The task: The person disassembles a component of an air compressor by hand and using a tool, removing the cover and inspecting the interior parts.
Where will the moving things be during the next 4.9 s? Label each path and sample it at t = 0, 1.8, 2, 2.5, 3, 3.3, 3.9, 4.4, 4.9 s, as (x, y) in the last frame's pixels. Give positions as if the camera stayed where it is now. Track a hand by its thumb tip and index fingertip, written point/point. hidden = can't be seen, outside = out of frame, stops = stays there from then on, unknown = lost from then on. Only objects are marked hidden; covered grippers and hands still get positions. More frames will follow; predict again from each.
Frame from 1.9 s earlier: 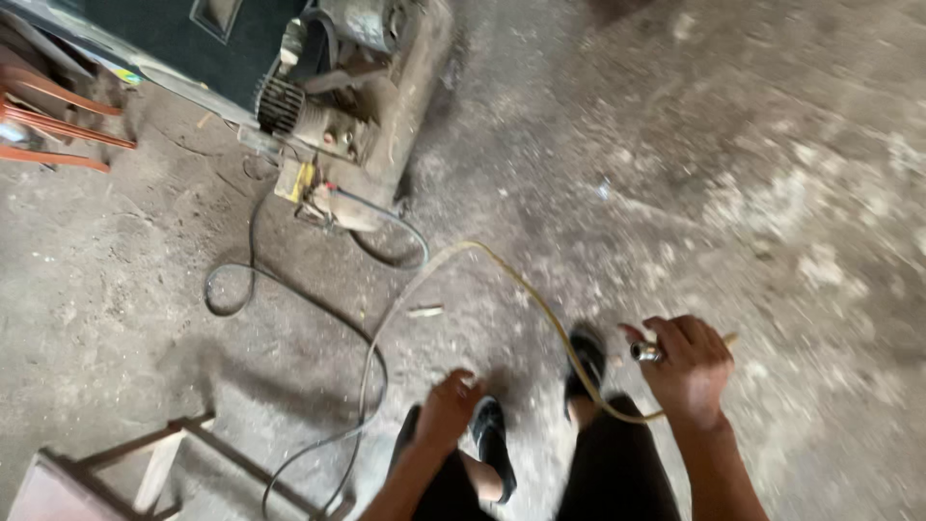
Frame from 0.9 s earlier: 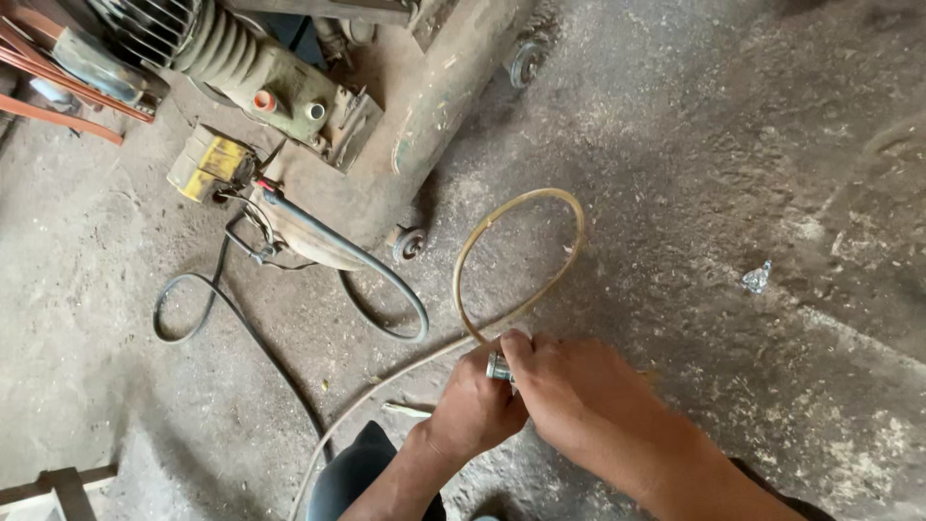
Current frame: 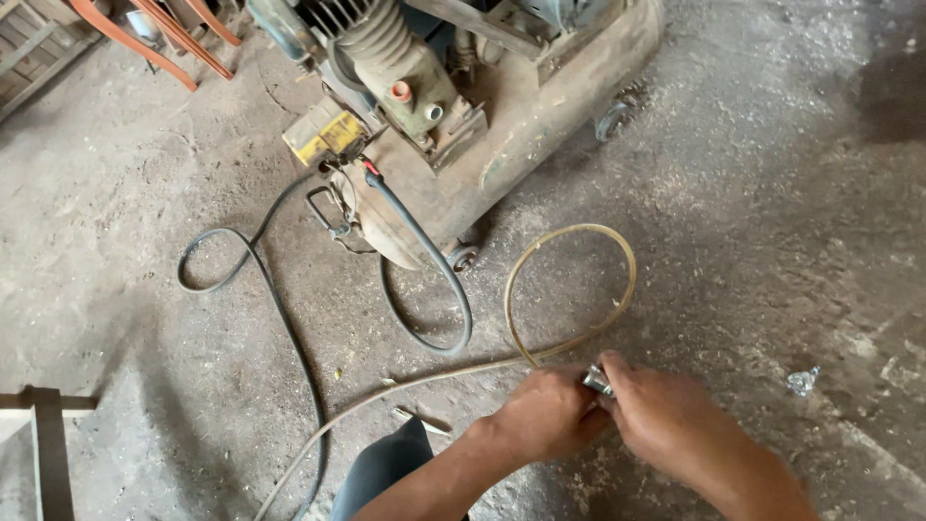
round metal air filter housing: (282, 29) (282, 29) (282, 29) (313, 43) (292, 20) (282, 20) (296, 28) (288, 30) (299, 35)
yellowish air hose with metal coupler: (509, 301) (507, 322) (502, 320) (503, 321) (505, 314) (504, 314) (506, 319) (463, 325) (479, 331)
left hand: (600, 414)/(590, 409) outside outside outside/(302, 15) (308, 26)/(279, 10) (318, 22)/outside (316, 34)/(274, 3) (324, 43)/outside (310, 20)/(286, 15)
right hand: (612, 405)/(608, 354) (614, 399)/(623, 369) (620, 393)/(632, 361) (614, 403)/(626, 379) (618, 400)/(631, 377) (613, 398)/(627, 371) (609, 391)/(619, 355) (541, 329)/(556, 311) (553, 341)/(569, 318)

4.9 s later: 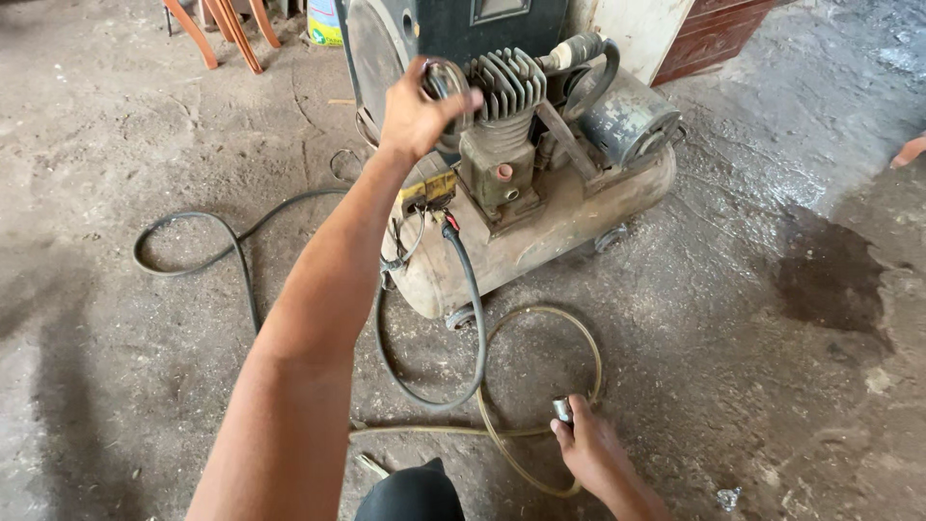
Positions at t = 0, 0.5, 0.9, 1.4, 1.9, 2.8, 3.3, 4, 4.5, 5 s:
left hand: (475, 88)/(435, 67) (465, 70)/(452, 86) (472, 114)/(436, 68) (456, 71)/(421, 81) (423, 58)/(434, 107) (442, 69)/(426, 85) (456, 86)/(426, 77) (420, 53)/(409, 89) (435, 55)/(410, 79) (452, 71)/(412, 76)

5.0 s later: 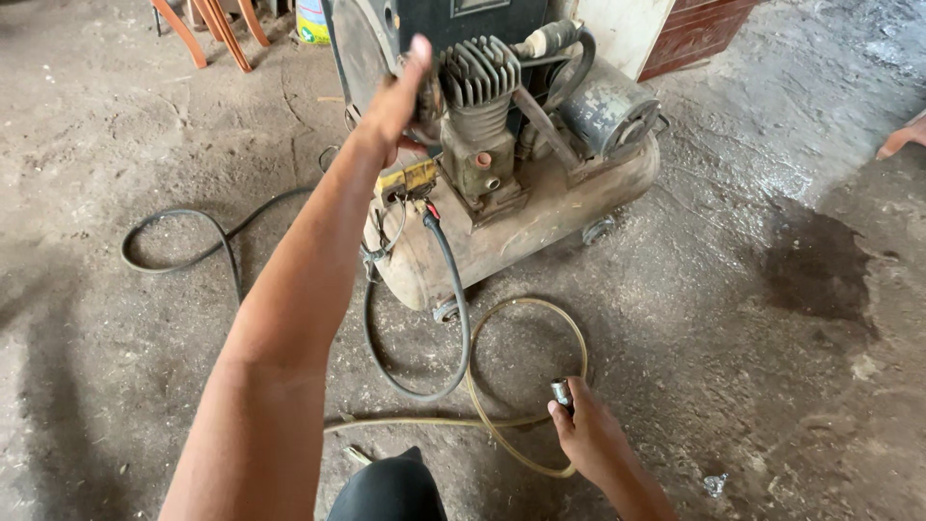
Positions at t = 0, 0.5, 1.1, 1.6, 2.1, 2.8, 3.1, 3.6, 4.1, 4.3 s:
round metal air filter housing: (427, 93) (418, 95) (422, 95) (414, 100) (417, 99) (416, 102) (417, 76) (413, 86) (417, 95) (403, 93)
left hand: (437, 72)/(400, 79) (411, 56)/(409, 83) (418, 60)/(399, 78) (410, 59)/(418, 97) (421, 57)/(406, 86) (416, 56)/(410, 80) (456, 96)/(409, 43) (437, 67)/(399, 54) (418, 48)/(414, 81) (394, 48)/(402, 82)

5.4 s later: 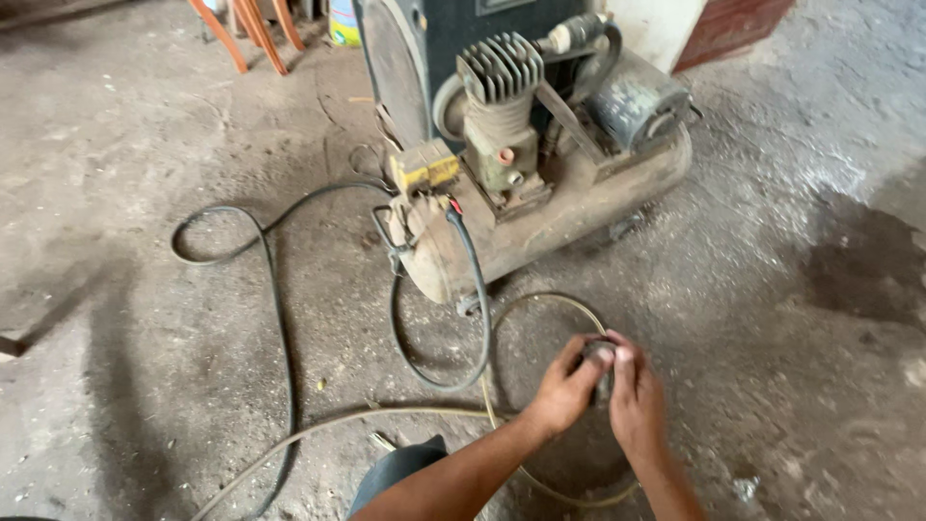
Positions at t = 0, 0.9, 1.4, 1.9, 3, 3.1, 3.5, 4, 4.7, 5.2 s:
round metal air filter housing: (599, 368) (598, 370) (602, 372) (610, 362) (635, 363) (625, 355) (621, 348) (632, 358) (624, 372) (624, 355)
yellowish air hose with metal coupler: (486, 373) (501, 351) stops
left hand: (606, 351)/(603, 333) (571, 324)/(619, 341) (576, 327)/(622, 339) (590, 332)/(617, 332) (620, 349)/(618, 359) (616, 347)/(606, 349) (631, 370)/(608, 344) (626, 387)/(621, 342) (597, 389)/(622, 345) (638, 410)/(618, 320)
right hand: (626, 348)/(617, 332) (604, 394)/(636, 364) (622, 400)/(622, 386) (607, 413)/(670, 346) (667, 367)/(668, 336) (655, 370)/(672, 346) (658, 370)/(660, 365) (670, 391)/(675, 391) (637, 415)/(666, 369) (649, 405)/(657, 375)

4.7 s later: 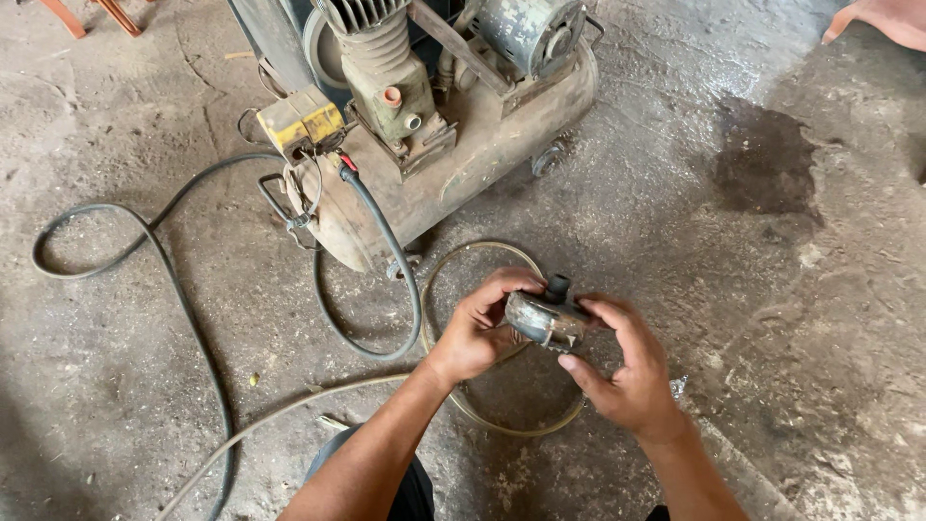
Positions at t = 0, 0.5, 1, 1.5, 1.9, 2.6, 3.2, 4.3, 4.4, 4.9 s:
round metal air filter housing: (547, 318) (544, 301) (580, 341) (545, 319) (539, 323) (557, 319) (587, 315) (565, 315) (559, 311) (548, 306)
left hand: (524, 339)/(541, 291) (563, 354)/(532, 266) (582, 399)/(566, 293) (500, 286)/(564, 309) (494, 283)/(553, 309) (529, 304)/(554, 281) (566, 344)/(559, 276) (572, 364)/(554, 280) (575, 358)/(545, 277) (562, 343)/(527, 266)
right hand: (563, 359)/(585, 308) (572, 347)/(579, 315) (609, 312)/(602, 332) (586, 327)/(597, 306) (563, 347)/(584, 311) (590, 325)/(592, 306) (617, 318)/(607, 305) (600, 317)/(594, 309) (599, 316)/(606, 302) (570, 336)/(580, 331)

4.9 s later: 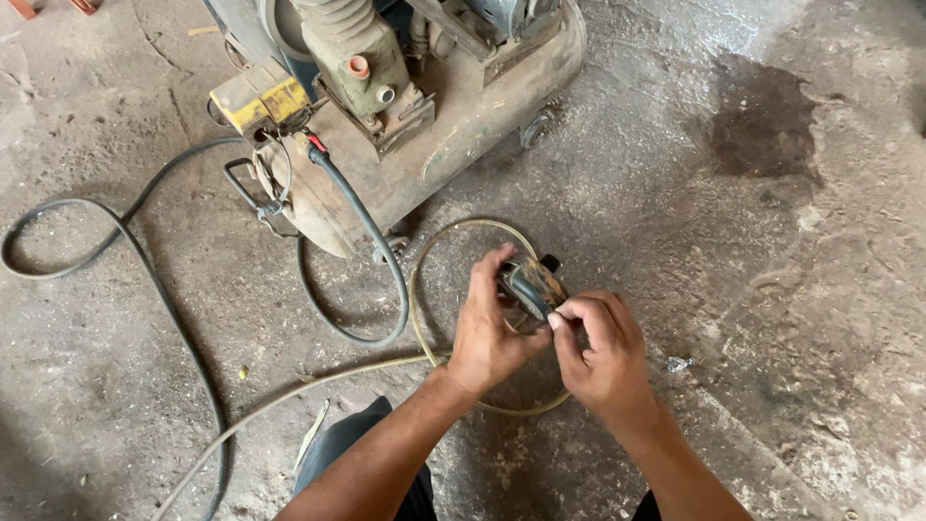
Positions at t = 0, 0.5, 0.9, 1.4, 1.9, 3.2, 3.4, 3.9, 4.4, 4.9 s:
round metal air filter housing: (532, 287) (511, 276) (527, 279) (528, 279) (546, 290) (584, 289) (585, 287) (589, 290) (578, 303) (523, 292)
left hand: (550, 324)/(509, 246) (539, 314)/(499, 243) (508, 273)/(520, 264) (500, 260)/(526, 286) (536, 313)/(528, 264) (564, 333)/(554, 293) (561, 327)/(549, 290) (541, 303)/(539, 293) (522, 312)/(523, 307) (497, 269)/(522, 256)
right hand: (556, 317)/(566, 312) (592, 304)/(590, 288) (554, 317)/(567, 277) (545, 320)/(566, 271) (554, 322)/(566, 267) (596, 312)/(591, 255) (594, 307)/(600, 259) (566, 321)/(610, 264) (557, 333)/(600, 275) (533, 337)/(566, 282)

